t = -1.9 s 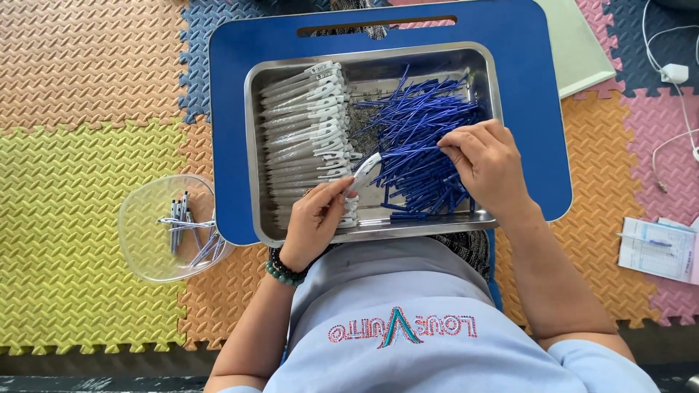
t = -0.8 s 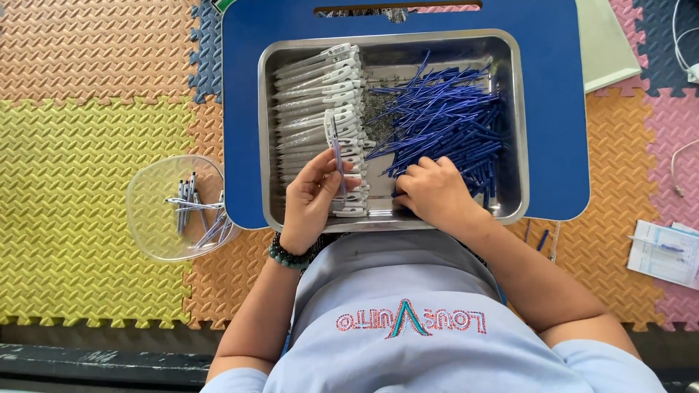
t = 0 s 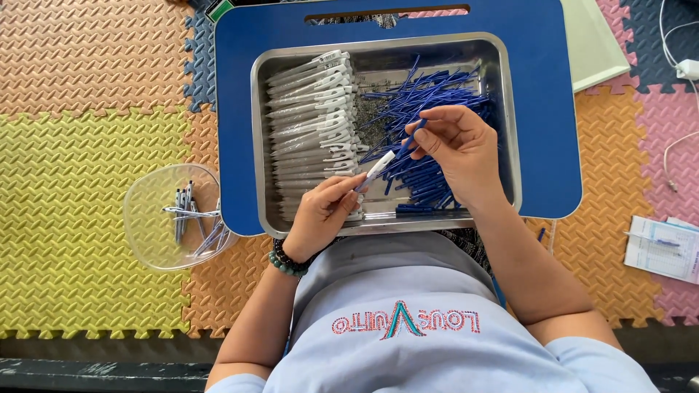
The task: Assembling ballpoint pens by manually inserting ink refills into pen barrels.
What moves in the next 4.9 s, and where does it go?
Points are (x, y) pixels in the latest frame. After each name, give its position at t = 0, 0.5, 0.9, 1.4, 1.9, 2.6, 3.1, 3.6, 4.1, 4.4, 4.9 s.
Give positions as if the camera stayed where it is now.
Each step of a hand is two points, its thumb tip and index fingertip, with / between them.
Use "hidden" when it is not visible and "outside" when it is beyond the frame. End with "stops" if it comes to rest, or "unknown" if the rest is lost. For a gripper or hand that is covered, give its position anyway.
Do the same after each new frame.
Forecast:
clear pen barrel with white clip: (364, 182) (365, 182) (365, 181) (367, 180) (366, 182) (366, 183) (191, 163) hidden hidden hidden hidden
clear pen barrel with white clip: hidden hidden hidden hidden hidden hidden hidden hidden hidden (329, 175) (353, 187)
short blue pen plunger: (413, 135) (407, 140) (403, 143) (396, 148) hidden hidden hidden hidden hidden hidden hidden
left hand: (353, 194)/(362, 175) (355, 194)/(363, 176) (356, 196)/(361, 180) (357, 194)/(361, 179) (356, 194)/(361, 180) (359, 195)/(362, 181) (193, 187)/(189, 169) (198, 187)/(192, 173) (320, 188)/(319, 183) (328, 178)/(333, 164) (355, 187)/(359, 174)
right hand: (417, 134)/(421, 113) (415, 133)/(418, 117) (413, 131)/(410, 125) (398, 147)/(393, 144) (399, 150)/(395, 151) (398, 149)/(397, 154) (409, 130)/(413, 127) (389, 139)/(394, 134) (401, 139)/(400, 134) (394, 143)/(394, 134) (374, 147)/(377, 139)

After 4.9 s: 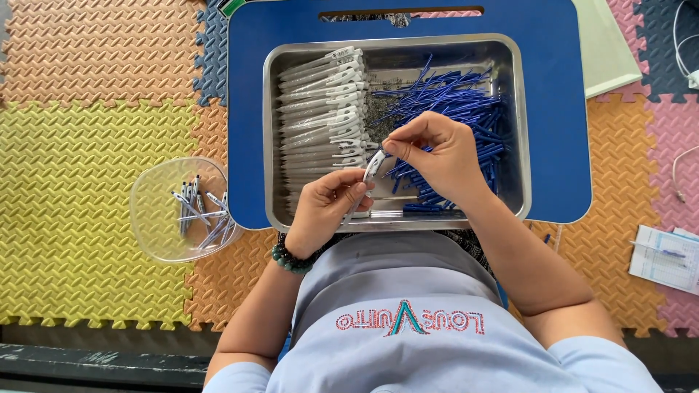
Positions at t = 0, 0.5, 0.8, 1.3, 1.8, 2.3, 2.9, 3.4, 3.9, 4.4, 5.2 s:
clear pen barrel with white clip: (363, 186) (360, 183) (364, 178) (370, 181) (377, 186) (367, 181) (363, 182) (373, 191) (371, 190) (374, 189) (374, 180)
blue ink refill: hidden hidden hidden (422, 150) (411, 162) (394, 133) (370, 141) hidden hidden hidden hidden
short blue pen plunger: hidden hidden hidden hidden hidden hidden (459, 125) (430, 109) (423, 131) (404, 141) (403, 147)
left hand: (365, 185)/(369, 173) (360, 182)/(363, 168) (365, 183)/(367, 163) (367, 186)/(371, 168) (373, 190)/(380, 174) (363, 186)/(368, 167) (362, 184)/(364, 164) (373, 198)/(377, 174) (373, 196)/(376, 171) (373, 196)/(378, 173) (371, 186)/(376, 171)
right hand: (386, 146)/(390, 138) (430, 160)/(431, 157) (423, 162)/(427, 158) (431, 148)/(425, 145) (412, 155)/(407, 155) (473, 156)/(475, 154) (459, 139)/(464, 125) (421, 109)/(419, 117) (418, 131)/(425, 122) (404, 137)/(414, 121) (409, 141)/(407, 139)

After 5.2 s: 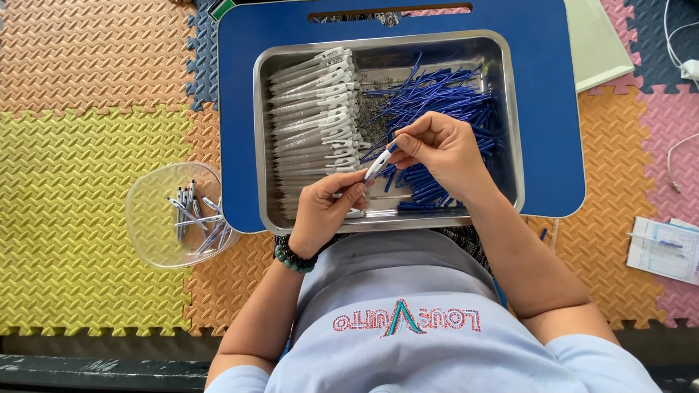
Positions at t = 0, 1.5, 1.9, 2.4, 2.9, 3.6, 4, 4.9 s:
clear pen barrel with white clip: (366, 180) (177, 192) hidden hidden hidden hidden hidden hidden
clear pen barrel with white clip: hidden hidden hidden hidden (292, 145) (364, 181) stops
left hand: (364, 186)/(367, 170) (178, 199)/(173, 189) (224, 173)/(222, 161) (317, 174)/(320, 168) (292, 154)/(294, 142) (362, 185)/(370, 169) (357, 186)/(367, 170) (358, 191)/(364, 170)
right hand: (399, 140)/(398, 137) (381, 147)/(388, 145) (372, 156)/(382, 150) (402, 165)/(401, 158) (443, 162)/(432, 146) (384, 147)/(390, 134) (384, 151)/(378, 149) (407, 131)/(417, 78)

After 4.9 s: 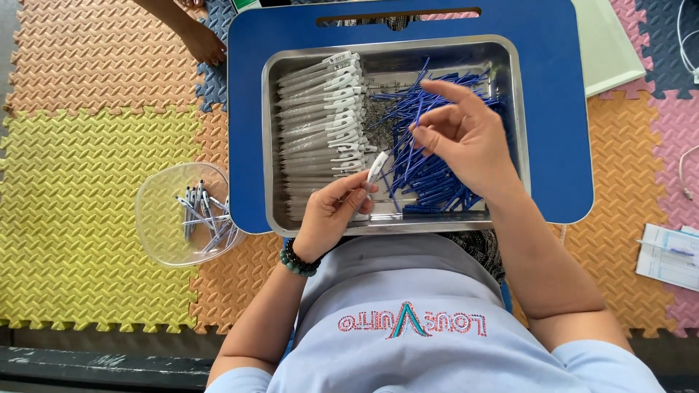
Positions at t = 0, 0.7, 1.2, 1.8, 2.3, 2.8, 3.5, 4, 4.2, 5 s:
clear pen barrel with white clip: (367, 183) (365, 187) (365, 182) (368, 186) (369, 189) (371, 191) (370, 192) (372, 192) (372, 192) (177, 176)
blue ink refill: (416, 122) (391, 150) hidden hidden hidden hidden hidden hidden hidden hidden
left hand: (364, 192)/(370, 172) (364, 193)/(370, 173) (359, 190)/(366, 169) (365, 193)/(372, 175) (365, 195)/(372, 181) (365, 196)/(372, 184) (365, 196)/(370, 184) (368, 197)/(373, 186) (369, 198)/(373, 186) (177, 183)/(173, 174)
right hand: (415, 133)/(425, 80) (408, 148)/(405, 114) (436, 157)/(437, 151) (423, 147)/(419, 138) (421, 139)/(415, 139) (418, 151)/(410, 146) (403, 159)/(401, 169) (400, 155)/(409, 179) (400, 151)/(414, 183) (393, 138)/(397, 132)

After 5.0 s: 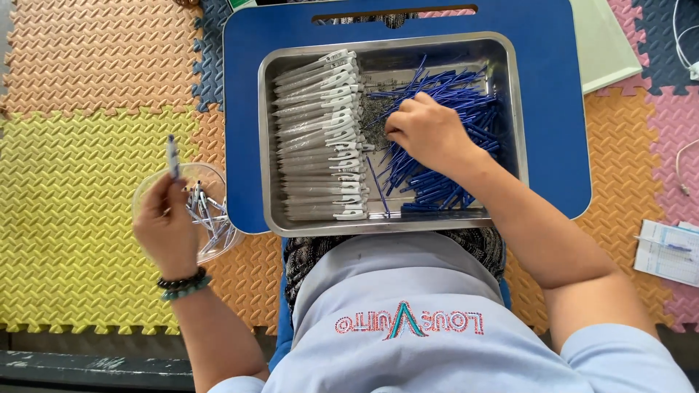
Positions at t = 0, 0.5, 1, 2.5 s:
clear pen barrel with white clip: hidden hidden (331, 184) (348, 182)
blue ink refill: (378, 187) (378, 187) (378, 187) (401, 131)
left hand: (175, 184)/(170, 175) (294, 183)/(299, 179) (337, 186)/(342, 180) (344, 182)/(351, 164)
right hand: (390, 138)/(394, 132) (379, 142)/(383, 135) (403, 129)/(406, 119) (402, 127)/(412, 96)

